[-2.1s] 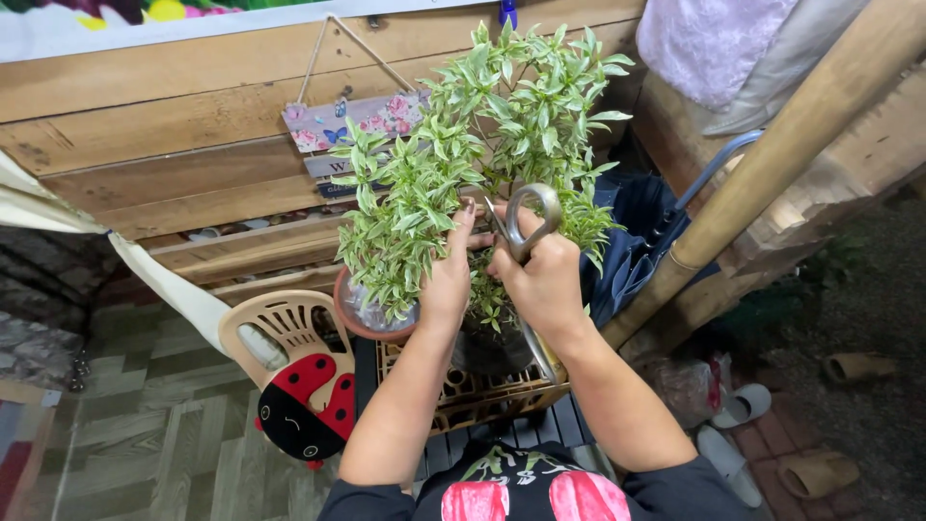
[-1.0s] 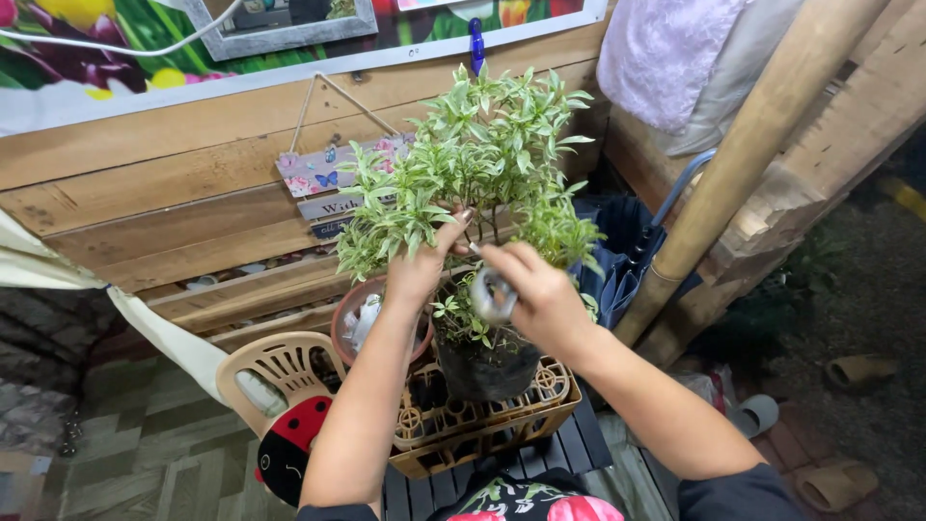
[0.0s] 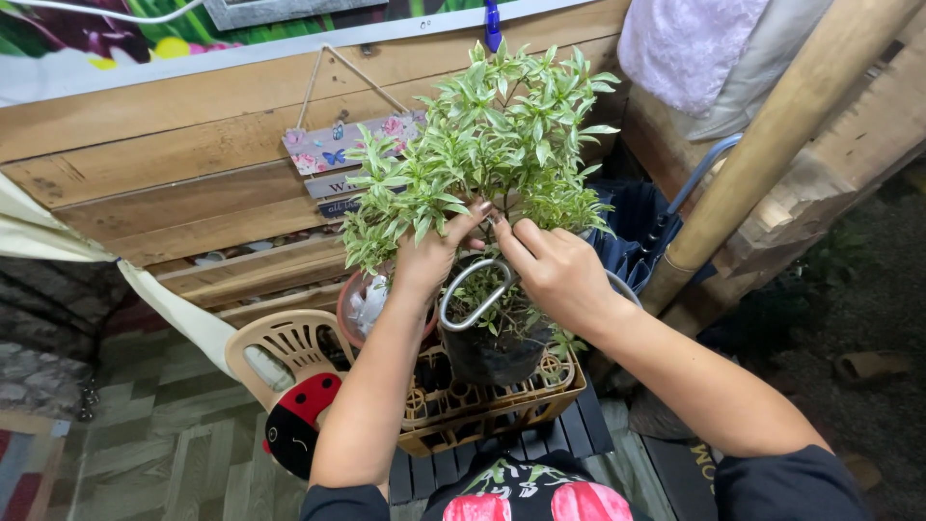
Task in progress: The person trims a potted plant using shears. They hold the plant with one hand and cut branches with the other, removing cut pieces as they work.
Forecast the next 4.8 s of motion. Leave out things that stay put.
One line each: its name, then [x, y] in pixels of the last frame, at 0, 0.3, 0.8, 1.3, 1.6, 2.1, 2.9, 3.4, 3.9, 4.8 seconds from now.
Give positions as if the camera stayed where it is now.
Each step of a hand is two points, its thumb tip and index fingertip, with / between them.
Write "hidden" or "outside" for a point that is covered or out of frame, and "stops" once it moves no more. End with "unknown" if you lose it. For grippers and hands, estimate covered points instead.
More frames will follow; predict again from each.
metal shears with large loop handles: [521, 275] [520, 276] [521, 276] [523, 274] [522, 276] [520, 277] [521, 275] [624, 332] [527, 263] [521, 266]
left hand: [473, 216]/[481, 204] [474, 214]/[481, 204] [478, 212]/[475, 208] [476, 212]/[474, 209] [475, 215]/[476, 212] [476, 214]/[473, 210] [471, 216]/[475, 206] [459, 216]/[472, 204] [453, 222]/[466, 214] [451, 229]/[466, 215]
right hand: [525, 256]/[497, 221] [528, 264]/[497, 222] [527, 259]/[497, 221] [528, 259]/[500, 224] [525, 261]/[500, 231] [526, 264]/[499, 232] [535, 272]/[504, 226] [564, 315]/[560, 268] [503, 243]/[500, 214] [493, 255]/[484, 223]

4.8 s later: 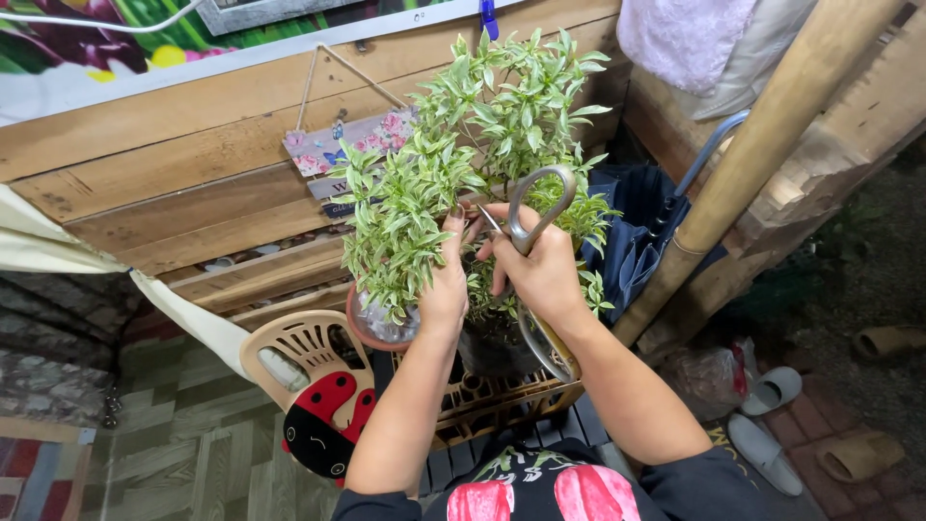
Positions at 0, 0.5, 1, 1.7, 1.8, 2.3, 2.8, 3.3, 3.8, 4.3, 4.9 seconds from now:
metal shears with large loop handles: [527, 252] [530, 251] [531, 246] [542, 239] [541, 236] [542, 235] [626, 283] [583, 213] [577, 217] [575, 221] [578, 225]
left hand: [453, 217]/[468, 202] [459, 216]/[468, 198] [469, 214]/[474, 202] [463, 243]/[458, 221] [463, 239]/[458, 217] [465, 217]/[471, 202] [474, 202]/[475, 196] [476, 196]/[479, 192] stops
right hand: [498, 242]/[487, 210] [501, 240]/[489, 209] [506, 240]/[488, 207] [515, 238]/[494, 211] [515, 239]/[493, 211] [514, 238]/[489, 212] [599, 248]/[577, 198] [544, 216]/[523, 195] [540, 213]/[518, 190] [532, 215]/[518, 190] [533, 215]/[521, 192]

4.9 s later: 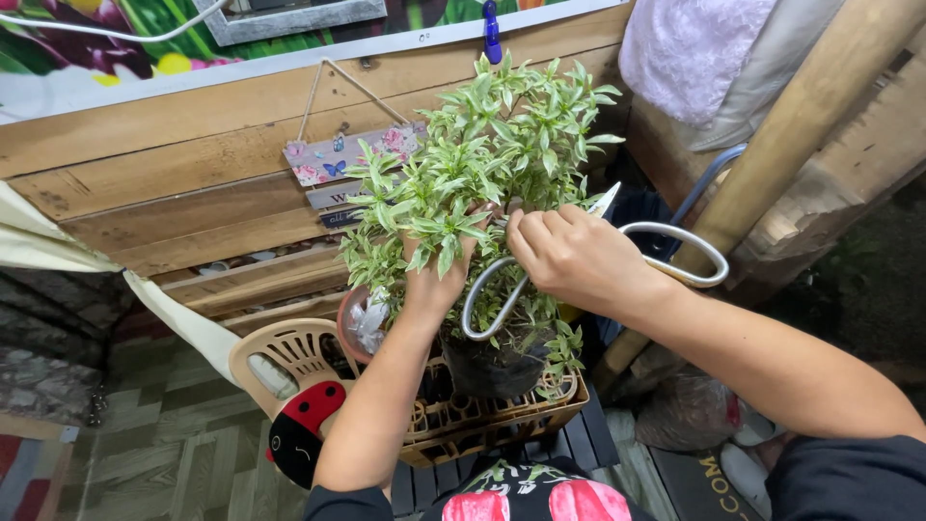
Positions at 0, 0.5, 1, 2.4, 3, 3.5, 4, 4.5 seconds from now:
metal shears with large loop handles: [579, 252] [654, 311] [509, 284] [536, 237] [552, 277] stops
left hand: [482, 220]/[478, 208] [472, 225]/[471, 215] [458, 216]/[467, 226] [441, 253]/[459, 251] [499, 285]/[496, 272] [505, 290]/[499, 277] [500, 284]/[493, 276] [499, 284]/[495, 271]
right hand: [535, 239]/[524, 215] [580, 292]/[566, 264] [474, 273]/[463, 260] [507, 240]/[482, 225] [527, 284]/[515, 270] [526, 286]/[514, 263] [527, 290]/[517, 273] [525, 279]/[516, 265]

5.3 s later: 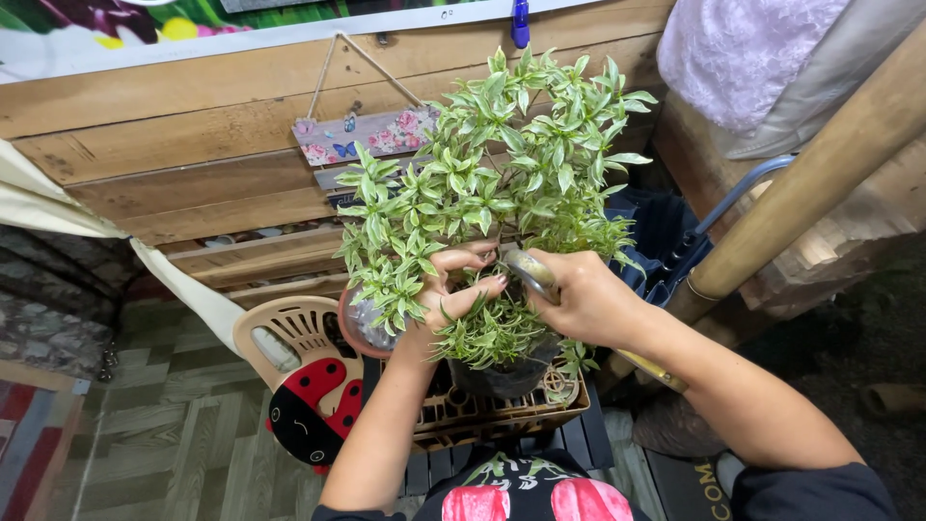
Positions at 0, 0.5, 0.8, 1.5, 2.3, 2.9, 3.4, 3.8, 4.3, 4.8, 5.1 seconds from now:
metal shears with large loop handles: [553, 294] [576, 285] [569, 340] [537, 299] [534, 305] [547, 302] [544, 299] [533, 307] stops
left hand: [506, 300]/[506, 293] [468, 261]/[478, 244] [456, 247]/[476, 246] [473, 247]/[482, 248] [465, 252]/[486, 245] [465, 261]/[472, 243] [458, 294]/[459, 271] [456, 249]/[476, 237] stops
right hand: [530, 297]/[525, 280] [534, 279]/[524, 245] [521, 317]/[508, 280] [508, 284]/[506, 248] [505, 285]/[502, 250] [516, 283]/[508, 250] [511, 286]/[503, 250] [504, 285]/[497, 245] stops

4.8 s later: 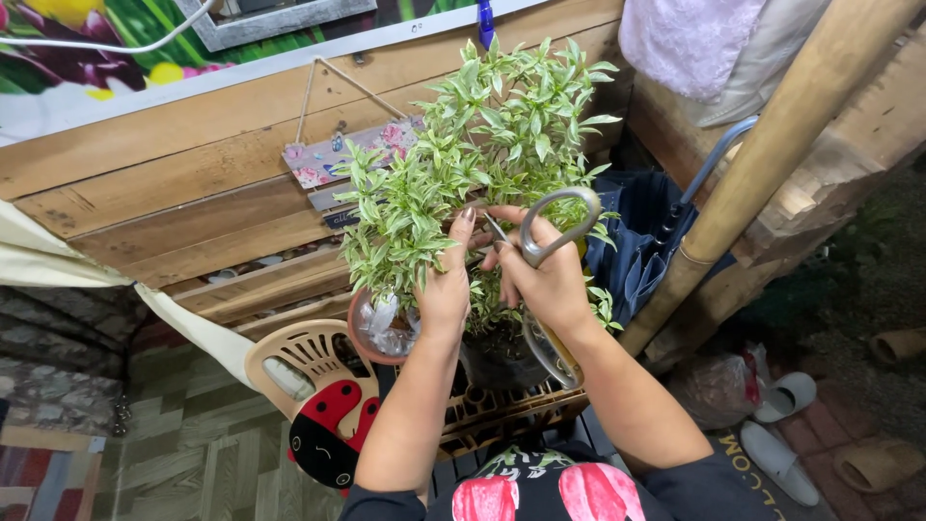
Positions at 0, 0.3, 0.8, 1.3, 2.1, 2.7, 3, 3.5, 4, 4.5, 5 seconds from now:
metal shears with large loop handles: [535, 263] [534, 265] [532, 267] [544, 257] [576, 253] [508, 291] [537, 273] [527, 274] [531, 264] [528, 264] [523, 266]
left hand: [463, 219]/[478, 210] [463, 218]/[476, 214] [464, 216]/[480, 212] [472, 229]/[476, 208] [474, 198]/[478, 193] [456, 208]/[468, 213] [452, 220]/[460, 213] [457, 219]/[472, 222] [463, 229]/[473, 216] [455, 232]/[460, 220] [454, 250]/[453, 228]
right hand: [502, 247]/[492, 212] [503, 248]/[494, 217] [503, 252]/[492, 214] [513, 240]/[502, 203] [542, 237]/[529, 211] [477, 290]/[473, 255] [503, 256]/[496, 227] [498, 258]/[490, 230] [501, 250]/[495, 216] [500, 249]/[493, 220] [498, 241]/[496, 217]

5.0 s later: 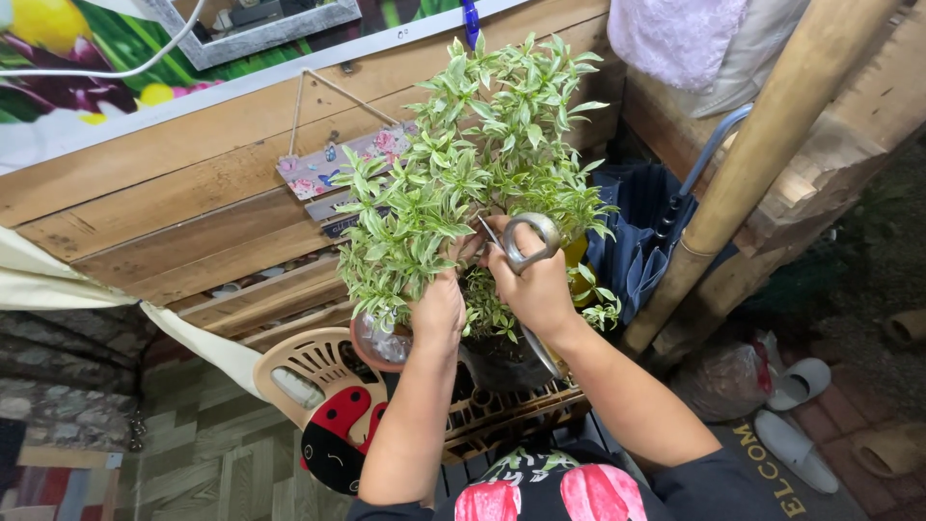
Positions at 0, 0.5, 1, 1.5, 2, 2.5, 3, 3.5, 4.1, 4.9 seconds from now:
metal shears with large loop handles: [519, 269] [516, 270] [518, 268] [516, 271] [515, 270] [516, 267] [532, 252] [521, 256] [518, 261] [514, 267]
left hand: [453, 256]/[450, 234] [451, 256]/[446, 236] [452, 250]/[441, 232] [452, 246]/[454, 228] [452, 250]/[445, 228] [452, 246]/[455, 230] [450, 240]/[450, 229] [484, 234]/[459, 199] [454, 239]/[463, 223] [442, 232]/[447, 201]

